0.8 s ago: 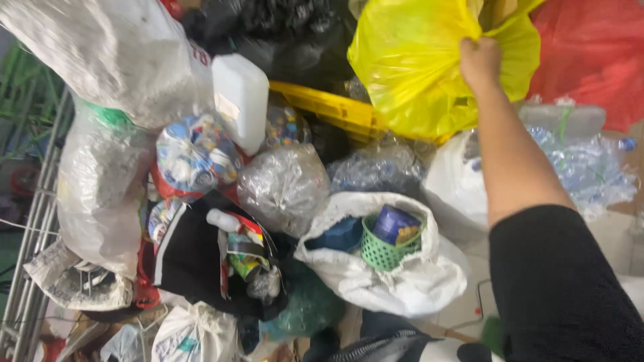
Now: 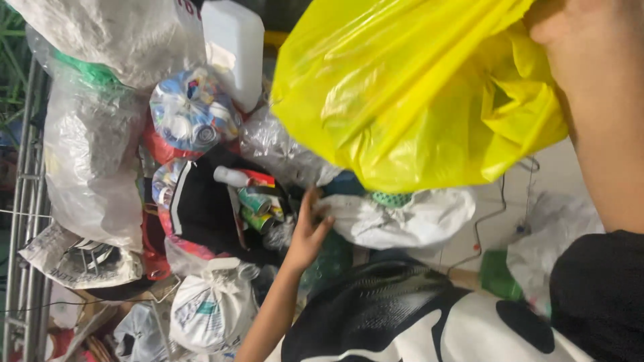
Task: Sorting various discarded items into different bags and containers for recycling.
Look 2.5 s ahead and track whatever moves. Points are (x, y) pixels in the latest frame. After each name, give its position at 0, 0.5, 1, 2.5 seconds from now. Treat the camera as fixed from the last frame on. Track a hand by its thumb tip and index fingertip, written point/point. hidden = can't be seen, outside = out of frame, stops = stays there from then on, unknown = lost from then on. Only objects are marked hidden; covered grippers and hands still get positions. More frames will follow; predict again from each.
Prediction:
yellow plastic bag of trash: (408, 76) (384, 205) (415, 197) (542, 102)
left hand: (330, 220)/(314, 190) (319, 224)/(311, 205) (330, 221)/(313, 198) (376, 30)/(385, 29)

